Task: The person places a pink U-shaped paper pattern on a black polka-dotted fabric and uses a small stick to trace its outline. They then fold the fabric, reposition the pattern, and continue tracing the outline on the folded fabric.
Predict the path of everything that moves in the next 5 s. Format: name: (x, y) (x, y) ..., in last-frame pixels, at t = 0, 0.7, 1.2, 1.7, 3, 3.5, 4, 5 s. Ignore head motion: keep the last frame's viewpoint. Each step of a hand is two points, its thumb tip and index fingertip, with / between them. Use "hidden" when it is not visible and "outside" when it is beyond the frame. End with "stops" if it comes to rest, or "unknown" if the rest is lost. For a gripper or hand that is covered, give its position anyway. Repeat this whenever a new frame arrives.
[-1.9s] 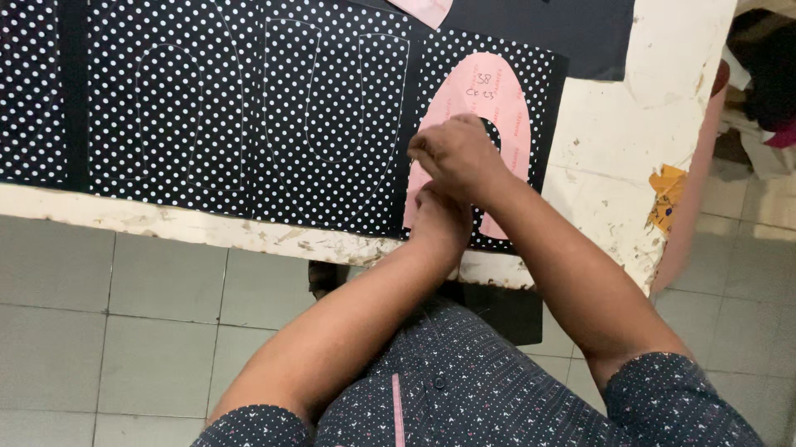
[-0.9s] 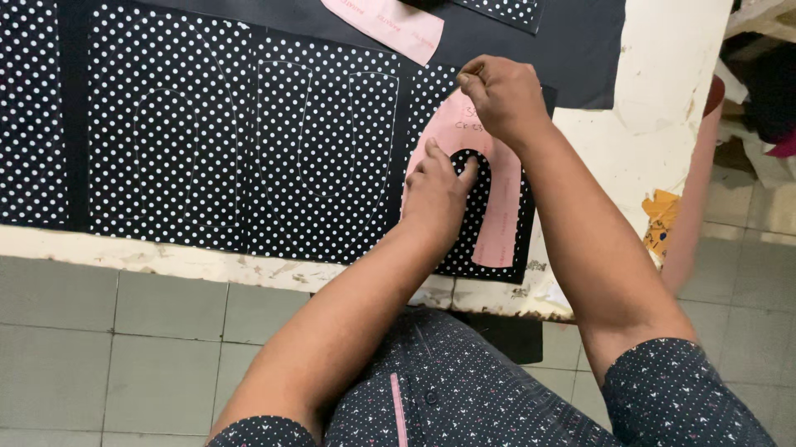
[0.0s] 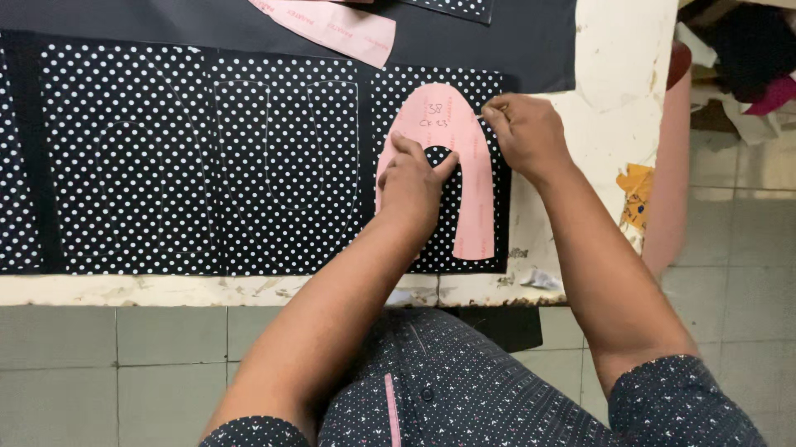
pink U-shaped paper pattern: (437, 130) (449, 134) (484, 124) (512, 102) (549, 76) (549, 72) (584, 57) (694, 45)
thin marking stick: (485, 113) (524, 250) (559, 267) (554, 254) (594, 174) (601, 91) (578, 102) (694, 214)
left hand: (417, 189)/(455, 151) (476, 243)/(471, 160) (507, 236)/(502, 144) (533, 218)/(528, 122) (490, 158)/(526, 100) (501, 138)/(504, 118) (514, 148)/(529, 108) (619, 198)/(627, 96)
right hand: (484, 103)/(487, 105) (528, 256)/(526, 251) (556, 272)/(557, 264) (555, 261)/(554, 255) (594, 172)/(590, 173) (596, 92)/(596, 93) (576, 107)/(577, 102) (694, 219)/(691, 215)

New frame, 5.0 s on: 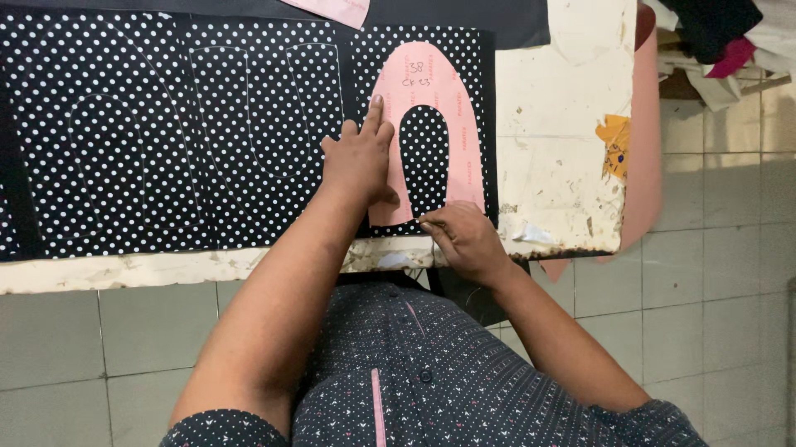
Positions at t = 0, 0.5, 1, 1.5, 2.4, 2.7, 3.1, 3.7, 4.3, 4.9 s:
pink U-shaped paper pattern: (419, 89) (436, 84) (413, 73) (377, 62) (265, 20) (209, 66) (108, 141) (23, 89) (210, 58) (346, 113)
thin marking stick: (425, 221) (441, 215) (386, 215) (376, 202) (369, 173) (382, 174) hidden hidden hidden hidden
left hand: (390, 209)/(386, 129) (406, 204)/(401, 124) (383, 195)/(380, 112) (349, 189)/(345, 104) (239, 136)/(231, 103) (170, 205)/(172, 176) (111, 283)/(104, 261) (60, 249)/(50, 224) outside (3, 194)/outside
right hand: (425, 225)/(425, 222) (442, 220)/(440, 216) (387, 220)/(385, 212) (373, 206)/(376, 203) (357, 179)/(365, 166) (379, 170)/(373, 166) (348, 149)/(349, 127) (281, 92)/(278, 67) (261, 156)/(270, 157) (374, 203)/(380, 206)

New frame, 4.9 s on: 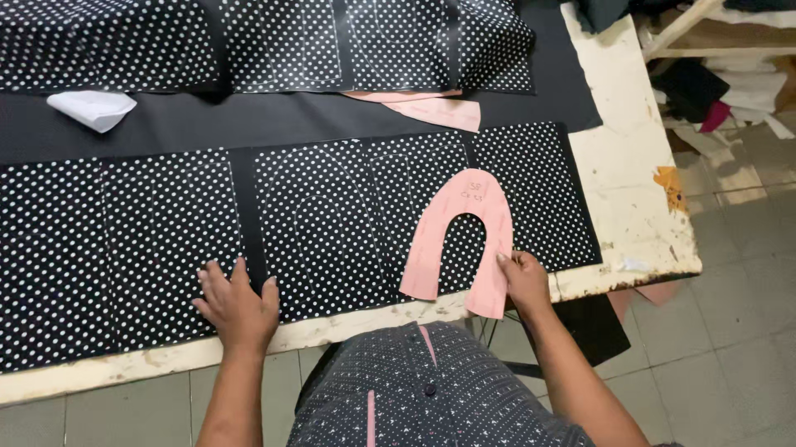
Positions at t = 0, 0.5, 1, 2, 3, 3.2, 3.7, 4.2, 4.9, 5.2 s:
pink U-shaped paper pattern: (470, 200) (393, 185) (387, 190) (368, 204) (343, 201) (339, 201) (331, 200) (325, 203) (304, 211) (309, 213)
thin marking stick: hidden (476, 215) (497, 205) (476, 225) (452, 223) (449, 224) (443, 221) (438, 225) (510, 161) (510, 142)
left hand: (271, 279)/(237, 257) (376, 277)/(377, 264) (377, 278)/(371, 271) (352, 292)/(350, 286) (325, 291)/(326, 283) (321, 292)/(321, 282) (314, 290)/(315, 281) (306, 294)/(308, 285) (279, 306)/(280, 301) (284, 307)/(286, 302)
right hand: (501, 257)/(501, 260) (467, 222)/(465, 210) (499, 209)/(485, 206) (476, 229)/(467, 230) (450, 227)/(443, 229) (446, 227)/(440, 228) (440, 225)/(434, 227) (435, 228)/(428, 230) (493, 159)/(490, 156) (490, 143)/(490, 142)

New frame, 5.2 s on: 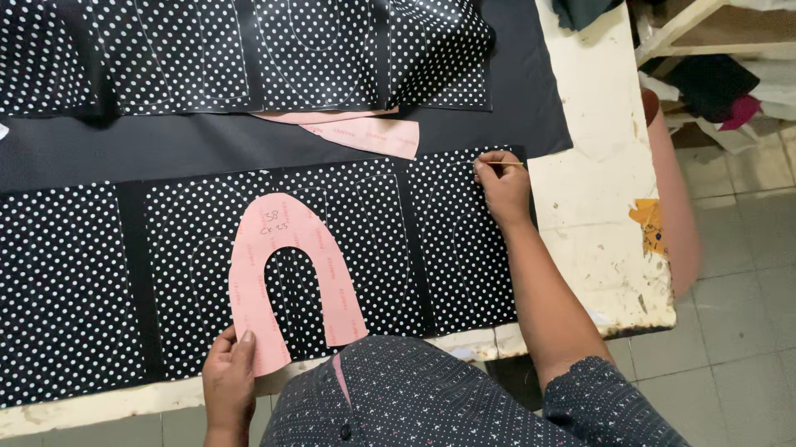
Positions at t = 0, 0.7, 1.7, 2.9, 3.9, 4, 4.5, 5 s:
pink U-shaped paper pattern: (279, 232) (290, 233) (293, 221) (249, 173) (245, 169) (246, 170) (247, 171) (129, 195)
thin marking stick: (501, 163) (516, 162) (507, 150) (426, 247) (419, 248) (419, 248) (424, 248) (399, 237)
left hand: (246, 335)/(251, 327) (260, 334)/(263, 327) (265, 319)/(269, 313) (244, 271)/(245, 265) (247, 263)/(246, 257) (247, 264)/(247, 258) (248, 269)/(247, 262) (173, 295)/(169, 286)
right hand: (478, 163)/(479, 161) (494, 160)/(497, 160) (488, 152)/(490, 151) (411, 255)/(410, 252) (403, 254)/(403, 253) (405, 255)/(406, 253) (409, 256)/(410, 255) (385, 252)/(388, 250)

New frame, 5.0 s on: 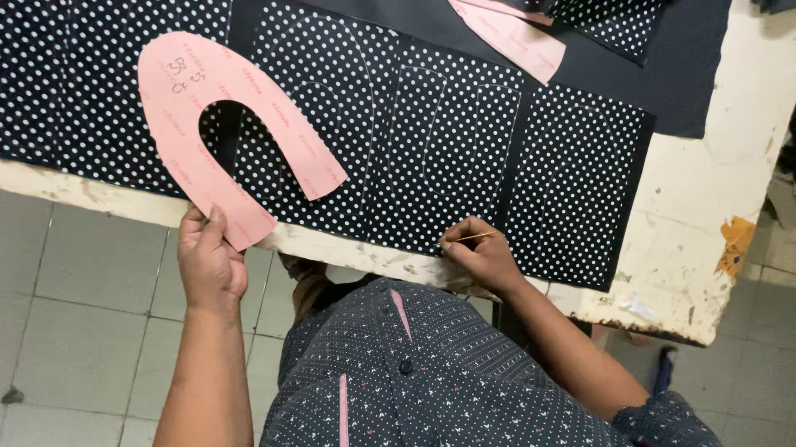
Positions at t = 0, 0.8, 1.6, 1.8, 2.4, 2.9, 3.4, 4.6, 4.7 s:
pink U-shaped paper pattern: (201, 84) (172, 58) (172, 91) (170, 90) (157, 80) outside outside outside outside
thin marking stick: (466, 237) (399, 66) (376, 46) (376, 44) (381, 55) (263, 182) (223, 210) (230, 210) (235, 212)
left hand: (215, 211)/(214, 200) (111, 157)/(130, 162) (104, 180)/(120, 187) (104, 180)/(120, 188) (95, 177)/(114, 179) outside (9, 173)/(17, 169) (12, 176)/(20, 170) (19, 179)/(24, 174)
right hand: (446, 247)/(449, 245) (375, 63)/(379, 60) (360, 45)/(362, 43) (359, 47)/(359, 43) (356, 56)/(360, 55) (241, 188)/(240, 183) (205, 214)/(205, 212) (212, 214)/(212, 212) (224, 216)/(220, 214)

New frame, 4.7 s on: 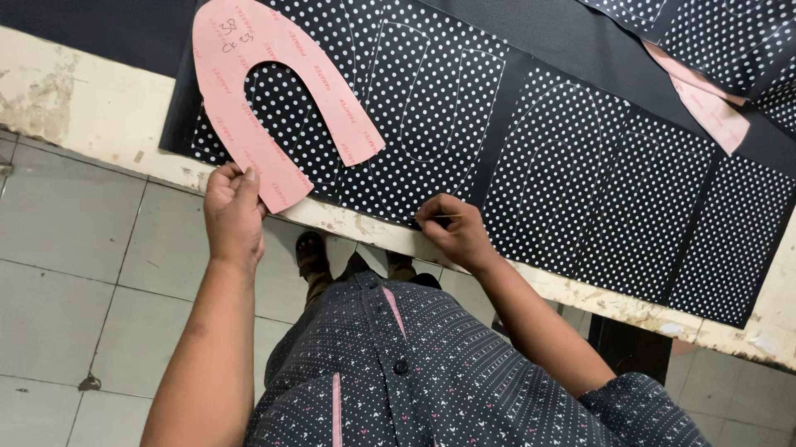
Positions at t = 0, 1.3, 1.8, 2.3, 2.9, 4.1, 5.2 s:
pink U-shaped paper pattern: (246, 46) (238, 60) (225, 84) (213, 76) (209, 56) (160, 49) (160, 49)
thin marking stick: (439, 217) outside (328, 1) outside (337, 34) (569, 315) (590, 330)
black polka-dot fabric strip: (556, 171) (556, 171) (556, 171) (556, 171) (556, 171) (524, 228) (494, 233)
left hand: (250, 172)/(248, 166) (193, 169)/(199, 168) (177, 187)/(182, 190) (166, 179)/(172, 181) (160, 163)/(165, 158) (224, 199)/(192, 195) unknown
right hand: (426, 220)/(425, 218) outside (315, 6)/(312, 1) (303, 1)/outside (348, 2)/(326, 22) (568, 310)/(571, 307) (593, 326)/(576, 320)

